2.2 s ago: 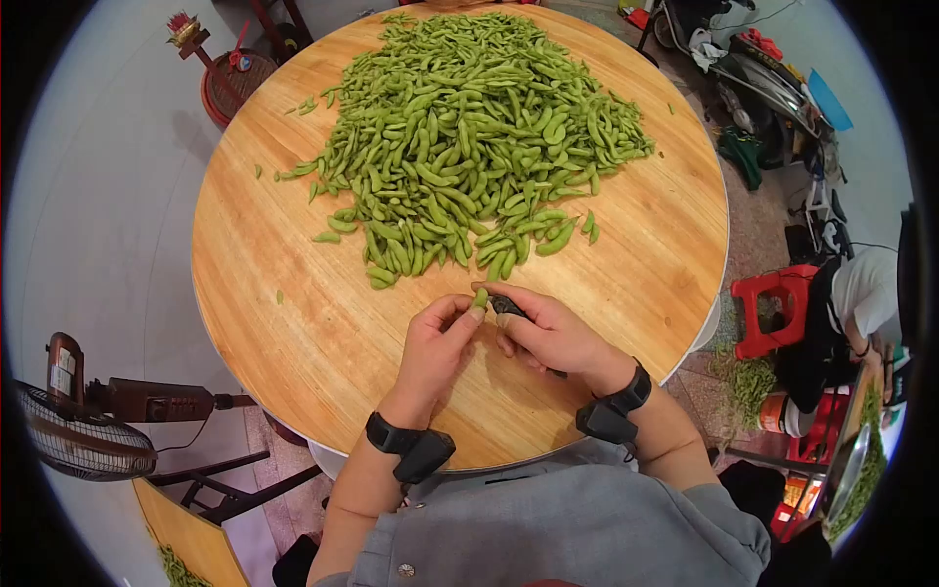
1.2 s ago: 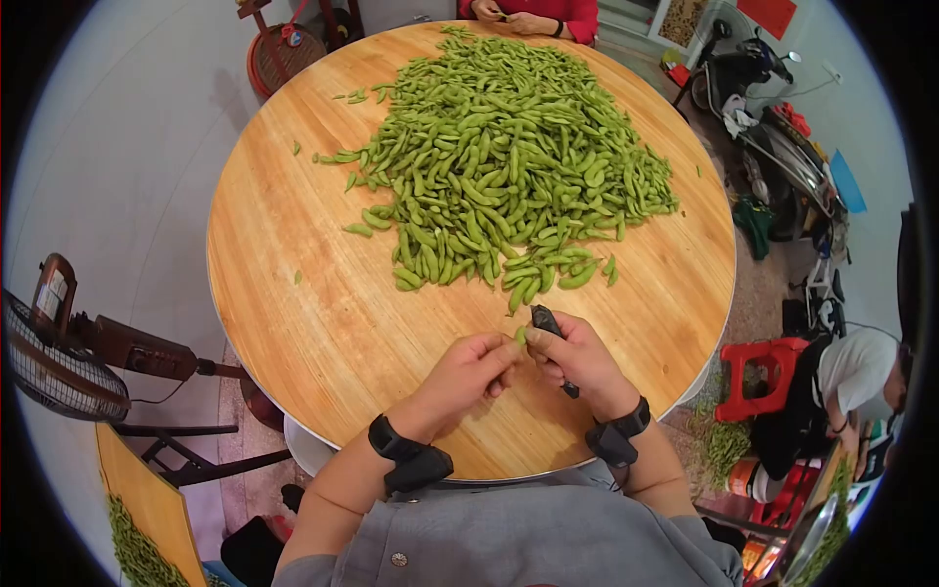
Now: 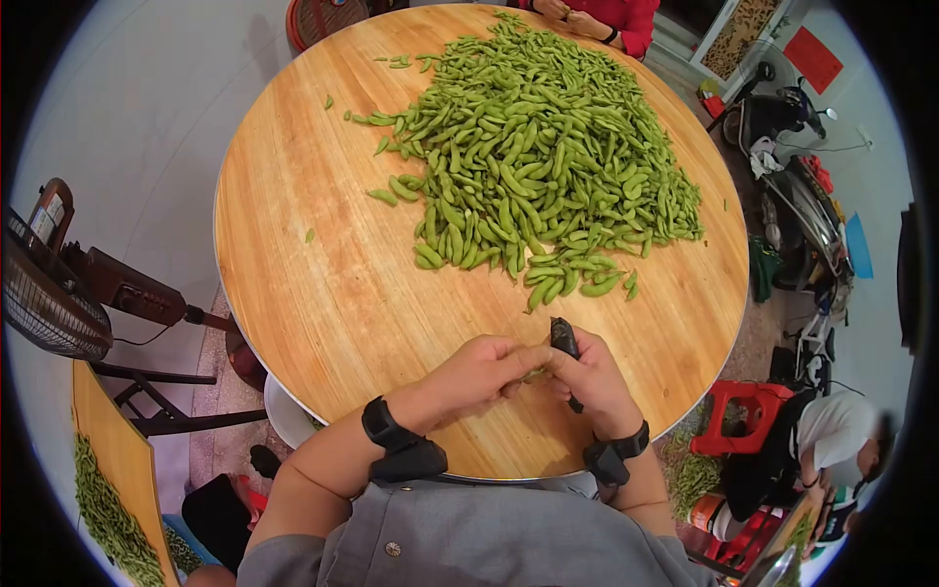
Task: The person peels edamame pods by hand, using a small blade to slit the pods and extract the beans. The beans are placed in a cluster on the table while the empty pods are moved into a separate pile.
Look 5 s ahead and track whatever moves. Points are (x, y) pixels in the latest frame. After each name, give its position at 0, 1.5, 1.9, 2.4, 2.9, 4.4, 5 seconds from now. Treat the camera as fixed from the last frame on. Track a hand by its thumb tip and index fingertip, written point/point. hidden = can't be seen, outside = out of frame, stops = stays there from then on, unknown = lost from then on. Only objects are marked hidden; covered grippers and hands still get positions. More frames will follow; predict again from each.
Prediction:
black utility knife: (566, 351) (564, 341) (566, 342) (577, 354) (635, 303) (583, 372) (572, 375)
green edamame pod: (534, 373) (529, 350) (538, 354) (533, 412) stops
small green edamame pod: (629, 280) (629, 280) (629, 280) (629, 280) (628, 278) (555, 380) (547, 388)
left hand: (539, 351)/(537, 378) (525, 334)/(513, 346) (533, 339)/(520, 345) (506, 333)/(509, 334) (528, 346)/(528, 356) (554, 386)/(548, 401) (539, 378)/(539, 398)
right hand: (543, 348)/(544, 354) (538, 343)/(542, 343) (551, 330)/(548, 341) (557, 368)/(561, 363) (610, 309)/(621, 319) (563, 380)/(556, 381) (556, 384)/(548, 382)

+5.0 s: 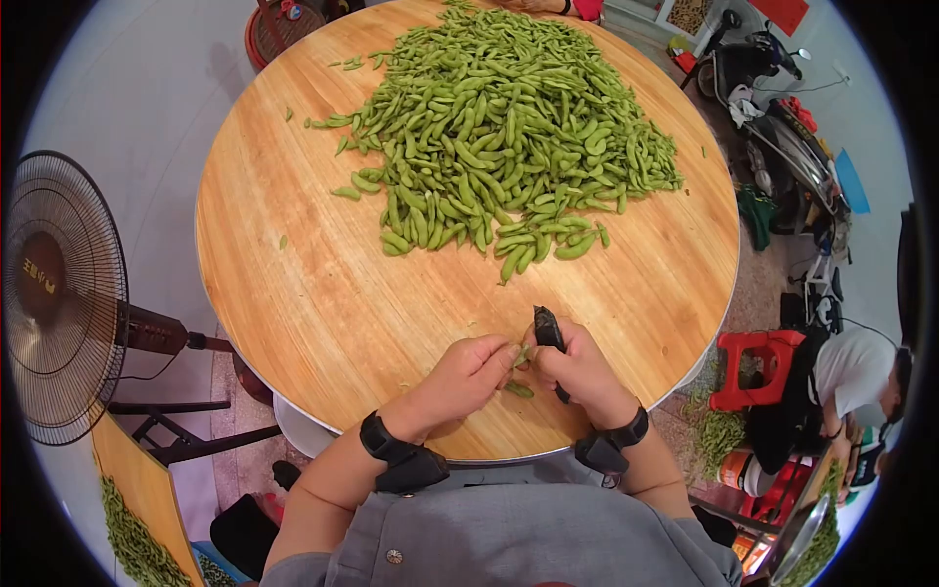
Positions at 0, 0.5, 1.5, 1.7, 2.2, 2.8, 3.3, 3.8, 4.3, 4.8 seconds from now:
black utility knife: (550, 340) (550, 333) (552, 339) (556, 332) (630, 263) (553, 332) (555, 329) (560, 330) (551, 338) (548, 333)
small green edamame pod: (524, 357) (510, 335) (518, 351) (490, 392) (490, 392) (490, 392) (490, 392) (490, 392) hidden hidden
short green edamame pod: (603, 235) (603, 235) (603, 235) (603, 235) (602, 256) (509, 346) (517, 340) (527, 342) (521, 352) (512, 350)
handful of shelled green beans: hidden hidden hidden (469, 354) hidden hidden hidden (473, 350) (493, 364) hidden
left hand: (516, 348)/(520, 369) (504, 342)/(522, 335) (509, 343)/(508, 356) (476, 326)/(481, 340) (502, 344)/(503, 353) (505, 340)/(511, 351) (507, 335)/(510, 350) (520, 344)/(512, 354) (522, 366)/(511, 365) (505, 354)/(510, 350)
right hand: (535, 353)/(526, 351) (526, 341)/(528, 338) (532, 343)/(533, 351) (539, 340)/(547, 340) (611, 267)/(618, 270) (521, 343)/(524, 337) (531, 340)/(525, 340) (539, 341)/(536, 342) (536, 354)/(530, 356) (527, 351)/(526, 351)

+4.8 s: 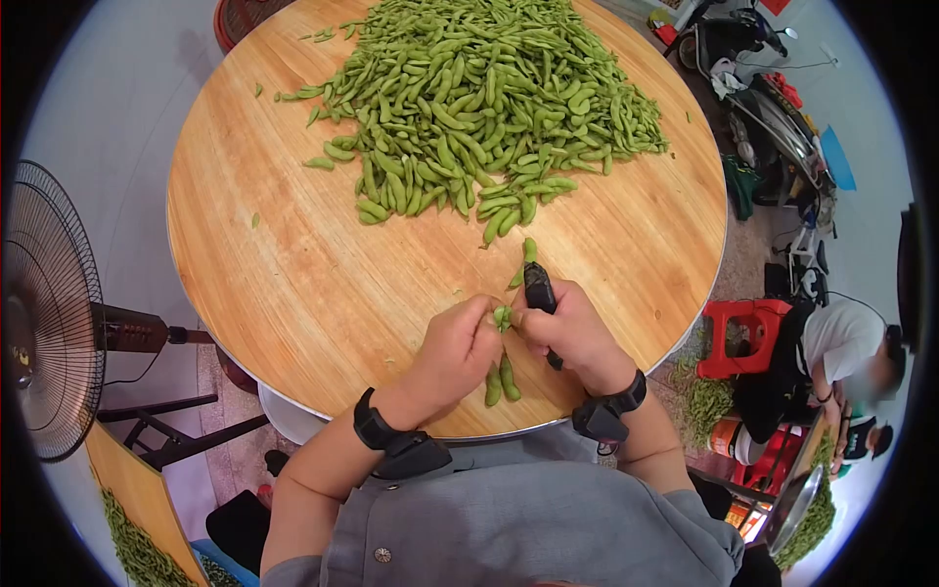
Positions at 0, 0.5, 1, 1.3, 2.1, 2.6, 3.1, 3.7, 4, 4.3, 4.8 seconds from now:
black utility knife: (540, 298) (552, 296) (546, 330) (546, 327) (563, 347) (535, 348) (524, 351) (530, 386) (543, 361) (536, 351) (549, 332)
short green edamame pod: (502, 317) (511, 309) (517, 324) (512, 328) (494, 359) (482, 377) stops
plump green edamame pod: (509, 380) (509, 380) (509, 380) (509, 380) (524, 357) (487, 326) (487, 328) (486, 349) (489, 355) (499, 359) (496, 345)
left hand: (494, 322)/(499, 318) (492, 309)/(509, 311) (502, 314)/(499, 308) (485, 303)/(489, 321) (513, 337)/(517, 354) (477, 334)/(486, 337) (481, 341)/(487, 343) (469, 339)/(487, 350) (463, 343)/(483, 366) (502, 364)/(500, 380) (479, 325)/(501, 365)
right hand: (518, 317)/(516, 318) (527, 302)/(527, 304) (516, 339)/(517, 325) (513, 344)/(513, 332) (541, 368)/(537, 348) (526, 362)/(501, 323) (515, 366)/(489, 320) (511, 370)/(488, 350) (518, 351)/(508, 359) (506, 351)/(506, 364) (524, 326)/(522, 339)

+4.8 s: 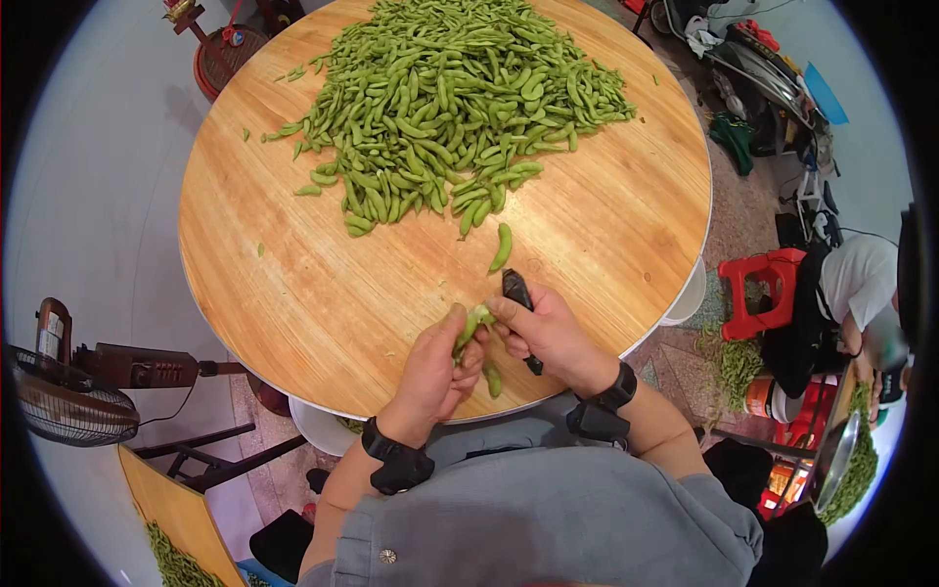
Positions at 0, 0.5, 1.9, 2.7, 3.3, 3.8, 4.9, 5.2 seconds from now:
black utility knife: (519, 304) (516, 311) (522, 323) (522, 320) (503, 334) (516, 267) (517, 328) (514, 329)
plump green edamame pod: (474, 323) (480, 328) (493, 337) (489, 331) (480, 328) (479, 323) hidden hidden
long curved edamame pod: (503, 248) (503, 248) (503, 248) (503, 248) (503, 248) (503, 240) (481, 318) (486, 324)
left hand: (456, 307)/(481, 341) (464, 303)/(482, 325) (465, 331)/(471, 354) (484, 335)/(495, 338) (474, 322)/(487, 346) (420, 317)/(436, 337) (482, 344)/(492, 348) (485, 348)/(476, 352)
right hand: (494, 301)/(496, 314) (489, 312)/(502, 310) (505, 326)/(502, 333) (500, 321)/(498, 328) (481, 330)/(498, 320) (485, 276)/(500, 269) (518, 341)/(484, 319) (516, 346)/(482, 314)

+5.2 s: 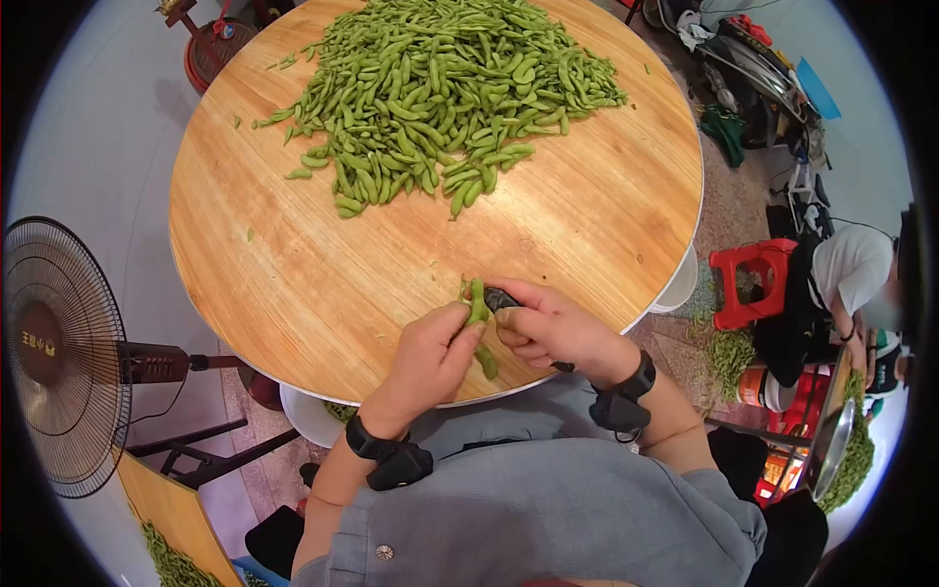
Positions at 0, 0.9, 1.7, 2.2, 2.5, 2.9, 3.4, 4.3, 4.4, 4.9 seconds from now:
black utility knife: (508, 305) (502, 296) (490, 279) (496, 279) (496, 287) (497, 289) (495, 312) (508, 277) (517, 217) (506, 177)
long curved edamame pod: (478, 304) (469, 307) (471, 313) (455, 288) (458, 288) (459, 292) (471, 308) (488, 340) stops
handful of shelled green beans: hidden hidden hidden hidden hidden hidden hidden (414, 324) (419, 328) (443, 339)
left hand: (479, 324)/(470, 329) (471, 316)/(478, 343) (453, 284)/(471, 302) (445, 292)/(453, 286) (449, 292)/(460, 302) (456, 300)/(467, 313) (458, 303)/(479, 326) (414, 295)/(425, 298) (417, 299)/(426, 303) (443, 307)/(458, 308)
right hand: (510, 322)/(475, 290) (480, 302)/(490, 315) (475, 282)/(477, 289) (469, 286)/(480, 294) (471, 293)/(477, 301) (472, 302)/(474, 303) (483, 325)/(486, 312) (489, 292)/(491, 278) (496, 232)/(507, 225) (491, 185)/(503, 180)

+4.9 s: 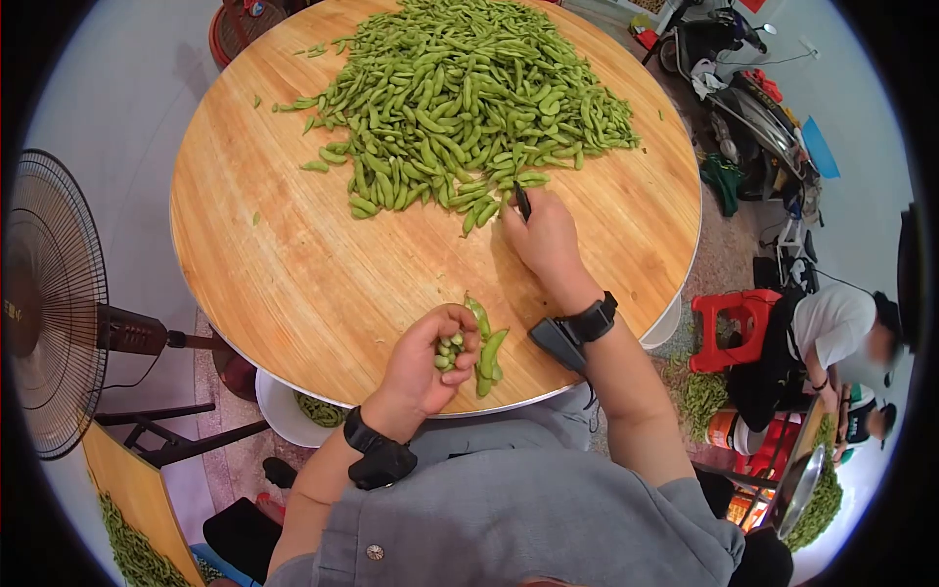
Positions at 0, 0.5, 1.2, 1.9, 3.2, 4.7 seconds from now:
black utility knife: (522, 203) (519, 231) (517, 346) (506, 337) (506, 238) (517, 246)
green edamame pod: (489, 213) (478, 236) (484, 259) (484, 259) hidden hidden
green edamame pod: (505, 203) (500, 226) (479, 336) (479, 325) (480, 259) (490, 257)
left hand: (451, 320)/(466, 322) (455, 318)/(466, 313) (464, 331)/(471, 344) (471, 330)/(472, 334) (465, 251)/(475, 264) (469, 259)/(474, 274)
right hand: (507, 209)/(519, 205) (503, 242)/(513, 233) (511, 357)/(492, 333) (500, 348)/(480, 316) (484, 241)/(489, 244) (496, 247)/(493, 254)

